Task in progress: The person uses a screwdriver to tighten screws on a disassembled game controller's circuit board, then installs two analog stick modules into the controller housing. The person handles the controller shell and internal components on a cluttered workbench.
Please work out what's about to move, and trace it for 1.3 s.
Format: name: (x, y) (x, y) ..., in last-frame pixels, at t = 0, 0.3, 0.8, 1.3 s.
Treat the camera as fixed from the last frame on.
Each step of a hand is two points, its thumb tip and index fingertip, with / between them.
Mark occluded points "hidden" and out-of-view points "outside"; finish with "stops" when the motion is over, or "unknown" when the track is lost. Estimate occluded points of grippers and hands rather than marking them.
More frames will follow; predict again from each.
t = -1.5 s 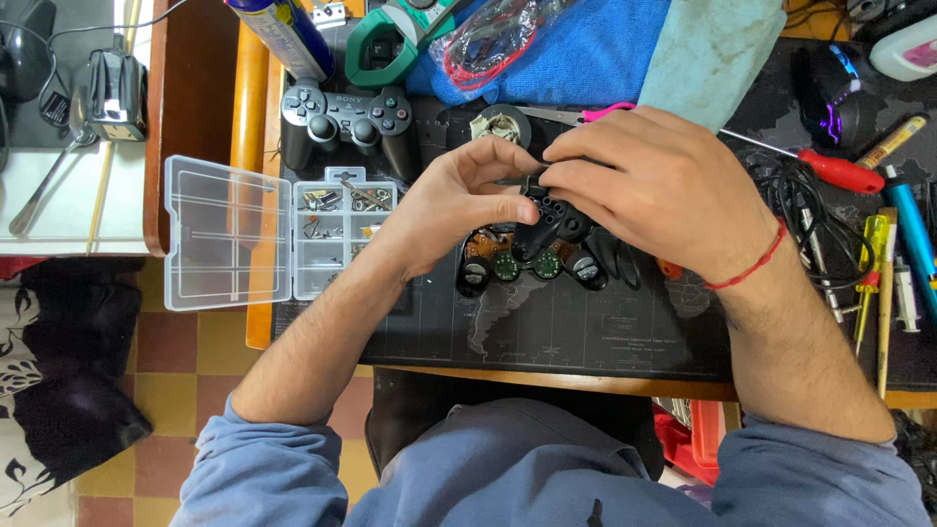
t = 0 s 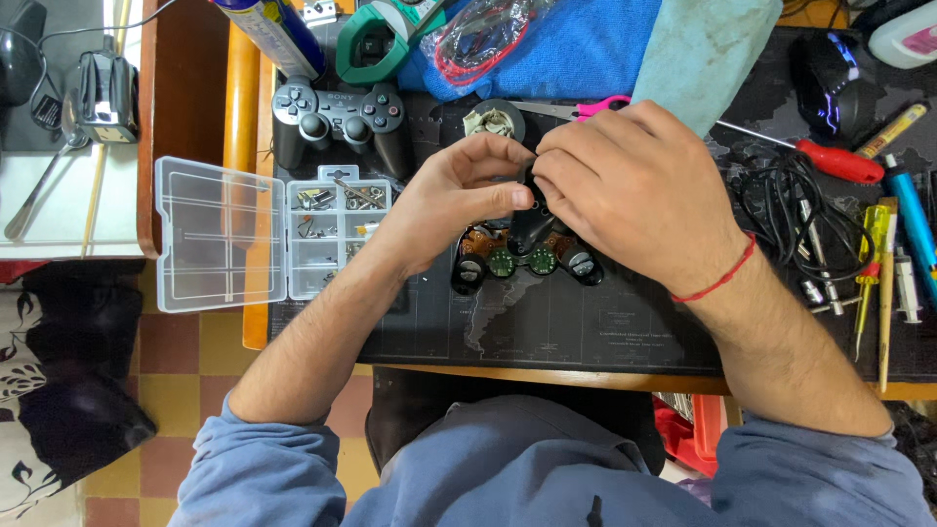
right hand: (542, 162)/(557, 176) (547, 158)/(552, 165) (552, 176)/(553, 169) (555, 184)/(531, 149)

